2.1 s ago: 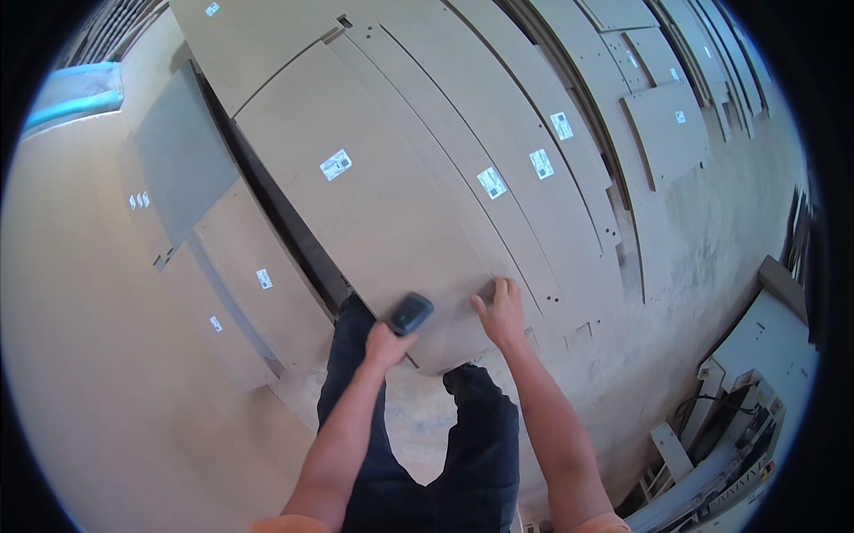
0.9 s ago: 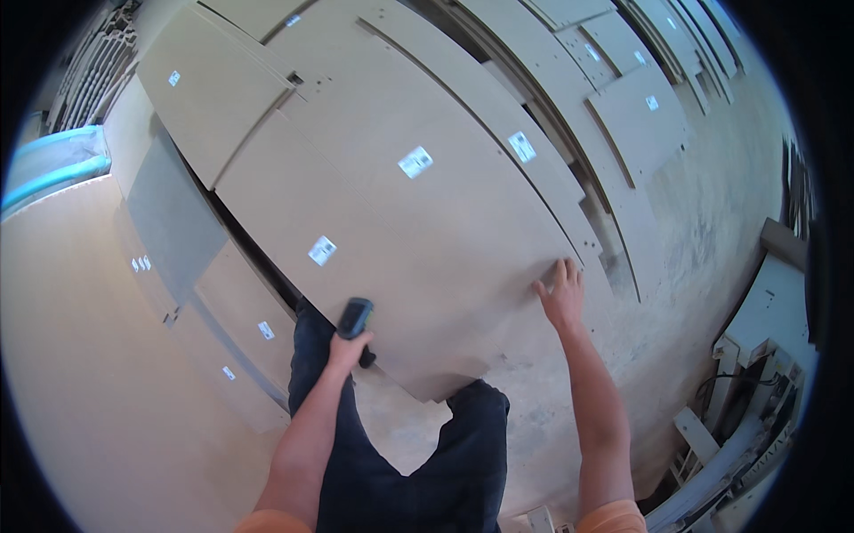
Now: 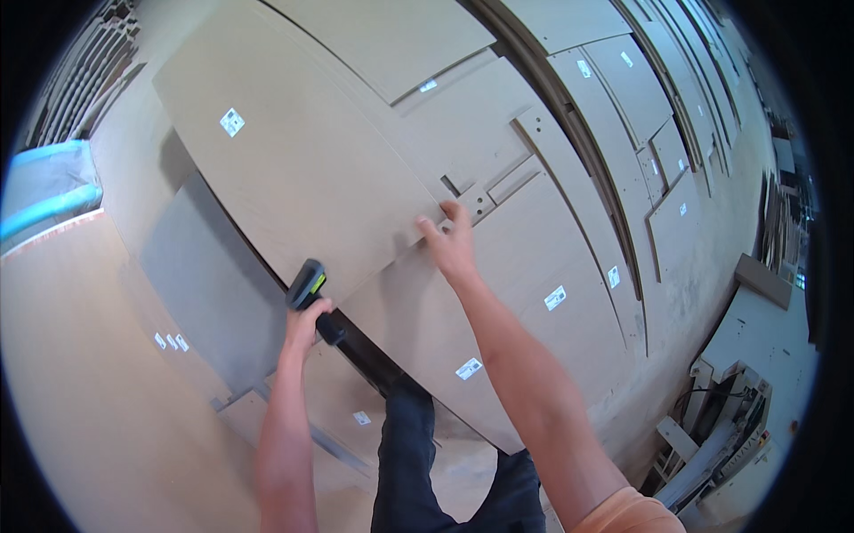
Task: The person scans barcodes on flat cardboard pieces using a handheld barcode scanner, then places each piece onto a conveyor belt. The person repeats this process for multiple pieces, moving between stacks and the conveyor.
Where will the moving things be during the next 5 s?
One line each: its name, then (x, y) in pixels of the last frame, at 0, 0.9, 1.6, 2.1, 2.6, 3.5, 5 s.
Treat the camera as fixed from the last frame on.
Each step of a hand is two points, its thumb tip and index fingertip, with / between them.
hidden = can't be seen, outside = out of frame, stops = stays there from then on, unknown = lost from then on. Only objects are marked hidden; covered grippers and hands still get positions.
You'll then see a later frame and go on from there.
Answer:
black handheld barcode scanner: (308, 288) (460, 203) (472, 422) (663, 494) (700, 496) (776, 355) (800, 246)
medium tan labeled panel: (287, 153) (434, 62) (466, 57) (466, 57) (466, 57) hidden hidden
left hand: (328, 297)/(327, 300) (493, 239)/(483, 245) (485, 443)/(475, 439) (654, 508)/(648, 503) (692, 504)/(691, 499) (775, 365)/(772, 358) (800, 250)/(799, 247)
right hand: (423, 220)/(450, 205) (544, 160)/(535, 156) (528, 416)/(529, 407) (587, 500)/(583, 500) (628, 471)/(623, 467) (713, 377)/(711, 376) (780, 255)/(778, 256)

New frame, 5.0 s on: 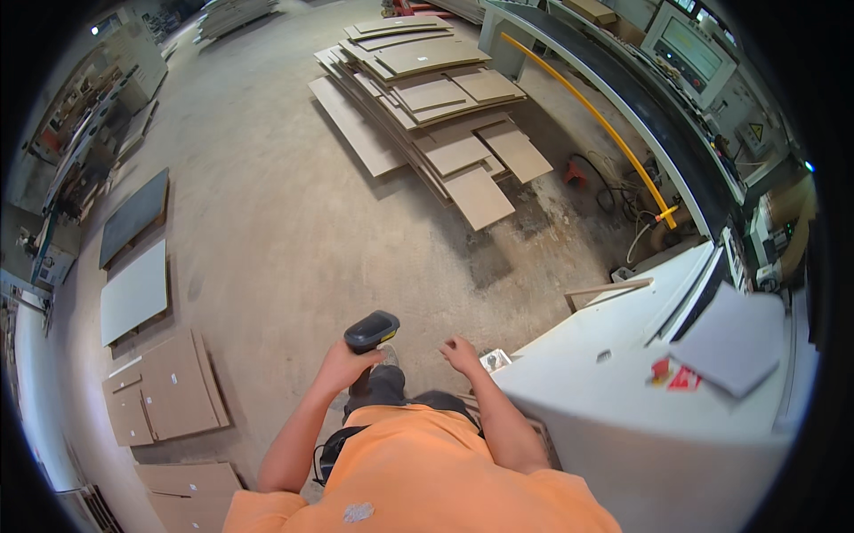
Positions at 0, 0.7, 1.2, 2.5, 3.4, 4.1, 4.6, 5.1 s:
black handheld barcode scanner: (371, 332) (403, 115) (394, 70) (530, 135) (581, 89) (574, 65) (588, 72) (579, 68)
plain tan panel with barcode label: (430, 56) (430, 56) (430, 56) (572, 118) (602, 114) (577, 80) (589, 72) (580, 69)
yellow air blow gun: (666, 216) (666, 216) (666, 216) (666, 216) (666, 216) (684, 239) (659, 141) (681, 163)
left hand: (384, 354)/(375, 353) (413, 116)/(408, 126) (402, 72)/(399, 79) (534, 141)/(531, 143) (583, 94)/(580, 98) (579, 70)/(576, 75) (594, 78)/(590, 82) (585, 74)/(583, 78)
right hand: (442, 346)/(447, 344) (492, 219)/(492, 223) (471, 142)/(475, 145) (604, 165)/(601, 180) (637, 149)/(630, 151) (680, 241)/(676, 246) (662, 140)/(653, 142) (678, 154)/(674, 163)

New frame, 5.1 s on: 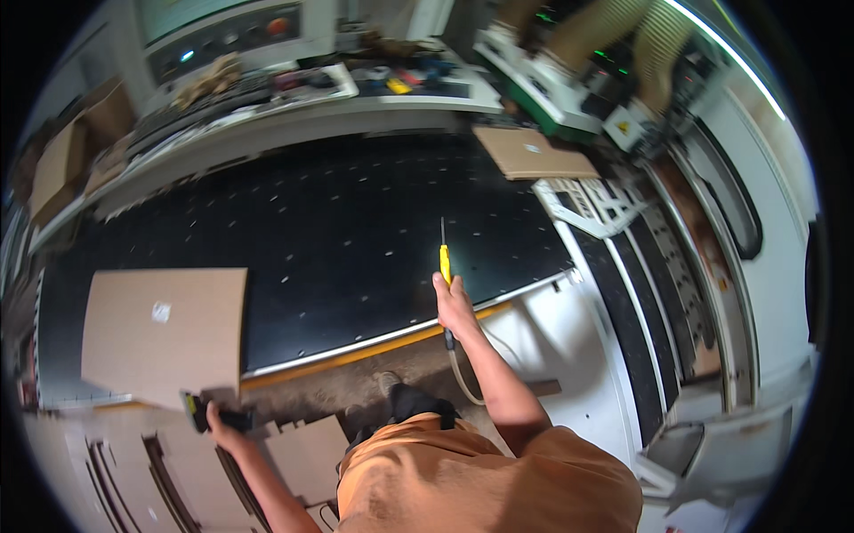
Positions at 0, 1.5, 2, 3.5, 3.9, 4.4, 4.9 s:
black handheld barcode scanner: (198, 412) (180, 404) (195, 427) (170, 364) (338, 324) (333, 327) (298, 318)
plain tan panel with barcode label: (167, 333) (148, 334) (157, 342) (349, 278) (374, 265) (378, 263) (405, 258)
grooved tan panel with drilled holes: (534, 153) (534, 153) (406, 169) (230, 262) stops
yellow air blow gun: (444, 264) (457, 341) stops
left hand: (210, 402)/(216, 403) (189, 399)/(195, 404) (208, 422)/(211, 424) (196, 371)/(204, 373) (357, 351)/(353, 344) (356, 347)/(350, 346) (310, 337)/(305, 335)
right hand: (436, 275)/(443, 288) (541, 240)/(541, 241) (372, 219)/(381, 207) (390, 328)/(385, 311) (375, 351)/(378, 339) (374, 349)/(375, 336) (365, 342)/(350, 337)

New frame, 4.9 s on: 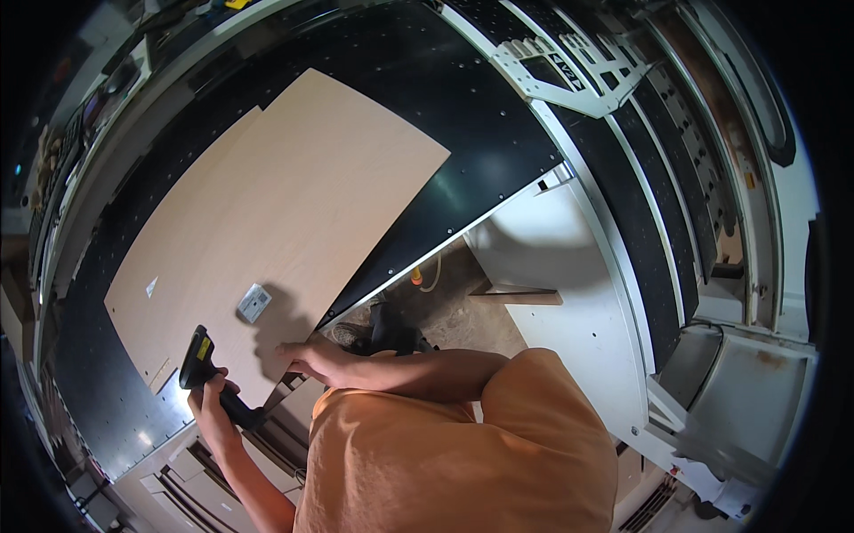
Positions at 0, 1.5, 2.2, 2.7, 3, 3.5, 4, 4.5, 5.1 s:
black handheld barcode scanner: (199, 360) (130, 371) (129, 390) (141, 370) (147, 341) (190, 318) (329, 406) (408, 492) (526, 518)
plain tan panel with barcode label: (307, 213) (330, 152) (316, 67) (357, 36) (364, 35) (361, 39) (399, 25) stops
grooved tan panel with drilled holes: (153, 293) (157, 338) (166, 339) (198, 318) (218, 294) (263, 280) (266, 327) (335, 419) outside
left hand: (214, 377)/(216, 368) (133, 364)/(144, 364) (132, 381)/(143, 379) (149, 363)/(163, 360) (158, 335)/(176, 334) (206, 323)/(219, 325) (355, 417)/(338, 397) (434, 497)/(409, 479) (539, 512)/(526, 515)
right hand: (279, 348)/(268, 340) (382, 246)/(381, 233) (288, 169)/(304, 116) (332, 122)/(351, 78) (329, 120)/(349, 77) (334, 110)/(352, 73) (374, 260)/(368, 219) (440, 399)/(432, 375) (490, 501)/(469, 499)

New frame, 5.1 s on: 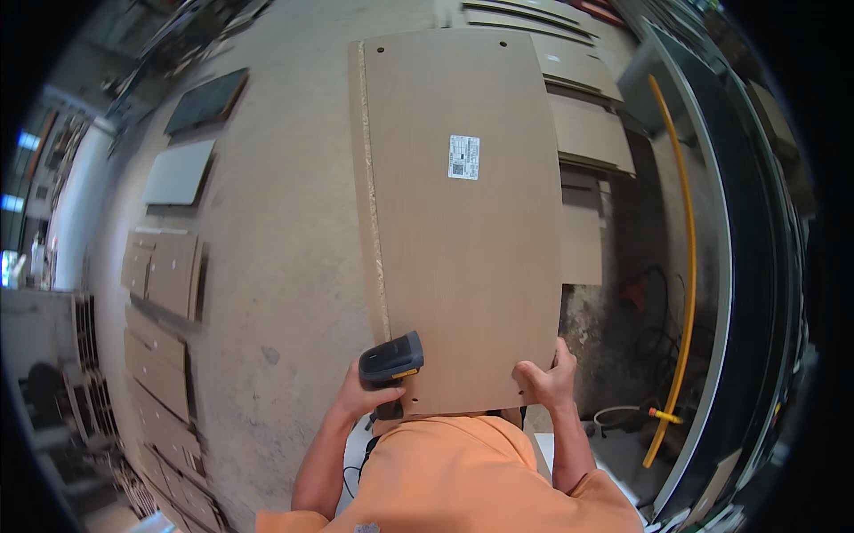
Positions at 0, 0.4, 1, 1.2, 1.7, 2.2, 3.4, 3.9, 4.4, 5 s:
black handheld barcode scanner: (391, 362) (267, 375) (193, 408) (186, 430) (207, 482) outside outside outside outside outside
grooved tan panel with drilled holes: (460, 227) (251, 250) (167, 351) (177, 387) (205, 448) (227, 524) outside outside outside outside
left hand: (400, 394)/(400, 367) (282, 392)/(279, 375) (196, 408)/(197, 403) (188, 430)/(193, 425) (203, 480)/(208, 476) outside outside outside outside outside
right hand: (519, 363)/(537, 342) (344, 316)/(357, 288) (183, 333)/(186, 320) (166, 366)/(172, 355) (183, 429)/(188, 420) (203, 513)/(208, 511) outside outside outside outside

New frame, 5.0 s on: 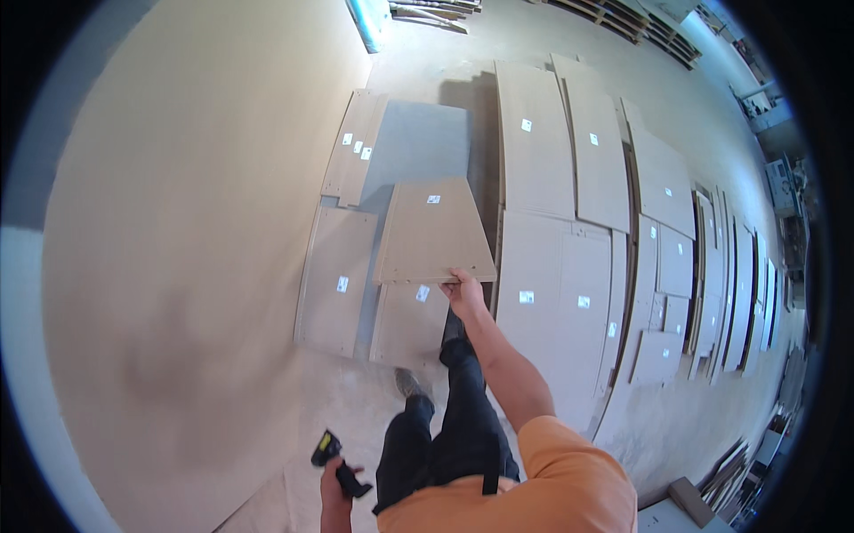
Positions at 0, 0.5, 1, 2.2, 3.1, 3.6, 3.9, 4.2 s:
black handheld barcode scanner: (327, 450) (380, 434) (359, 435) outside outside (718, 504) (726, 500) (731, 493)
grooved tan panel with drilled holes: (434, 233) (429, 161) (431, 158) (431, 158) (431, 158) hidden hidden hidden
left hand: (338, 460)/(344, 463) (397, 444)/(404, 451) (375, 448)/(384, 457) outside outside (714, 511)/(714, 507) (726, 503)/(725, 500) (732, 492)/(731, 491)
right hand: (452, 270)/(450, 266) (439, 193)/(437, 195) (417, 348)/(419, 349) outside (611, 524)/(607, 522) (678, 496)/(676, 495) (682, 492)/(680, 491) (669, 497)/(663, 501)

